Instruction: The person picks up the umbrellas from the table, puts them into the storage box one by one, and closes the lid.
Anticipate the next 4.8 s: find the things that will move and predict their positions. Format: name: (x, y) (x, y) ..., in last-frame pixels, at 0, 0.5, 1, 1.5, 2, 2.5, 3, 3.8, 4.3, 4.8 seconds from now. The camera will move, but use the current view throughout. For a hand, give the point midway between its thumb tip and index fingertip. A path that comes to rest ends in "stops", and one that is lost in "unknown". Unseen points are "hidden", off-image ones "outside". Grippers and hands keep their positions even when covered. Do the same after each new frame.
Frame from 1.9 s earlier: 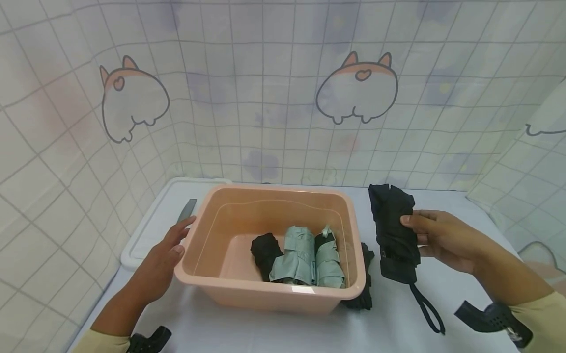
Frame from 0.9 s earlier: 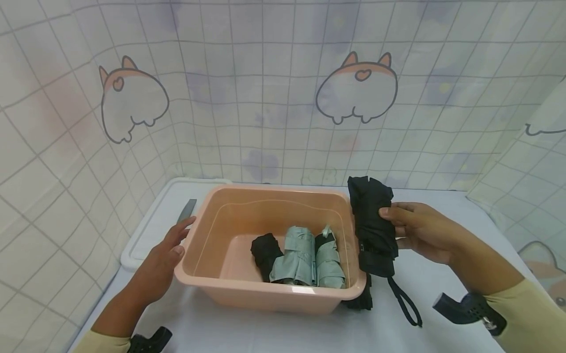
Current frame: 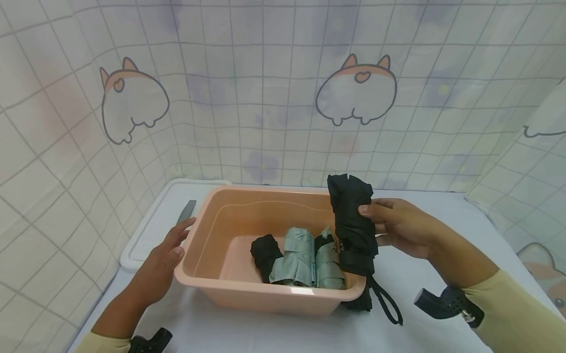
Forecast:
black folded umbrella with strap: (354, 224) (339, 225) (329, 224) (320, 223) (285, 252) (238, 252) stops
right hand: (357, 205) (344, 205) (334, 205) (326, 204) (320, 205) (335, 208) (357, 207) (373, 228) (374, 243) (370, 255)

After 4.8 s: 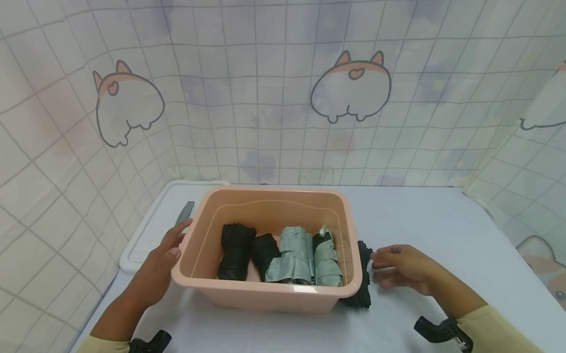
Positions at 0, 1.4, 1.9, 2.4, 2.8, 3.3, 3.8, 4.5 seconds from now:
black loosely folded umbrella: (363, 277) (363, 275) (364, 276) (367, 261) (370, 254) (375, 246) (379, 237) (382, 226)
right hand: (368, 252) (351, 256) (354, 254) (364, 249) (370, 242) (377, 235) (384, 225) (389, 214)

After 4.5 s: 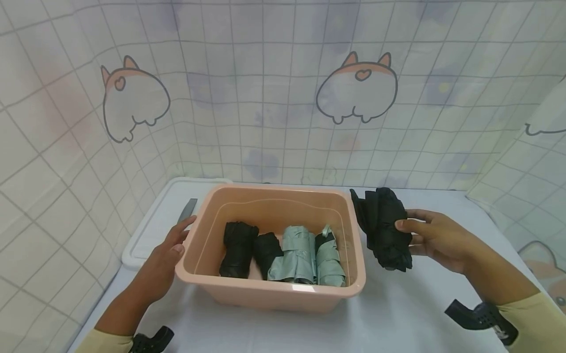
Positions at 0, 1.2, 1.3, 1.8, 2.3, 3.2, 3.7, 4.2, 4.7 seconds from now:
black loosely folded umbrella: (386, 228) (372, 213) (368, 212) (345, 213) (331, 215) (264, 243) (256, 247) stops
right hand: (392, 216) (379, 201) (376, 200) (356, 200) (342, 203) (324, 207) (337, 210) (355, 227) (358, 270)

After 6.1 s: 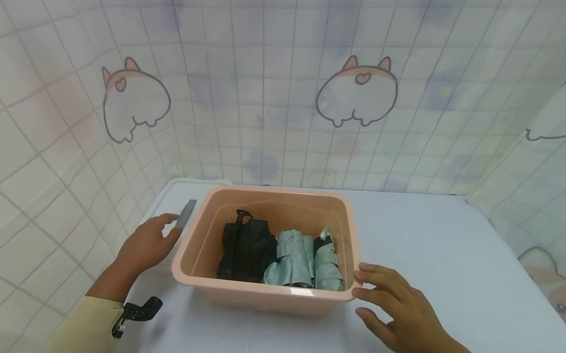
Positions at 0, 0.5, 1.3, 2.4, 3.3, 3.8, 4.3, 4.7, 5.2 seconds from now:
white lid with gray handle: (180, 222) (180, 222) (180, 222) (181, 220) (180, 217) (178, 213) (177, 210) (173, 206) (172, 202)
left hand: (184, 220) (183, 222) (185, 217) (184, 223) (180, 221) (179, 218) (177, 215) (172, 212) (171, 208)

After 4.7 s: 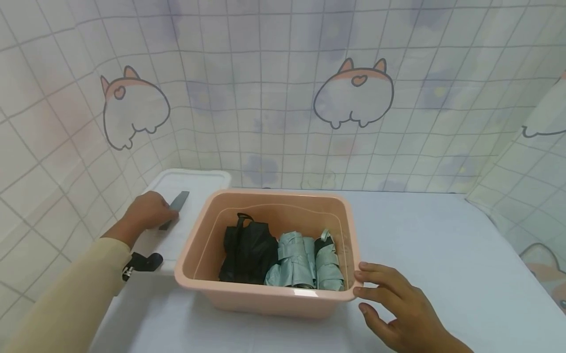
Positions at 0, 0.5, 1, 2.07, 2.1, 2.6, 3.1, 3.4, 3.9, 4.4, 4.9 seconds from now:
white lid with gray handle: (174, 211) (173, 207) (170, 202) (163, 194) (163, 193) (160, 186) (158, 181) (161, 182) (167, 185) (173, 188) (182, 191)
left hand: (173, 217) (172, 213) (171, 208) (165, 199) (165, 198) (161, 188) (159, 183) (161, 184) (167, 187) (174, 190) (182, 191)

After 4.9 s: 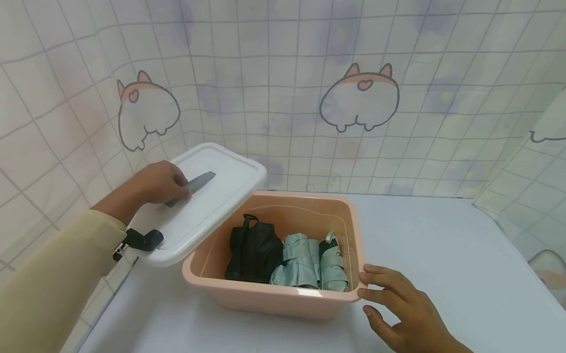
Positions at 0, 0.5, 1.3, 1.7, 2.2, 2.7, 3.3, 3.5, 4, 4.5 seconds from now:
white lid with gray handle: (190, 191) (198, 194) (211, 199) (218, 201) (228, 204) (238, 208) (248, 215) (251, 217) (258, 221) (266, 227)
left hand: (191, 191) (199, 193) (212, 196) (218, 199) (227, 203) (234, 206) (244, 213) (247, 215) (253, 220) (260, 225)

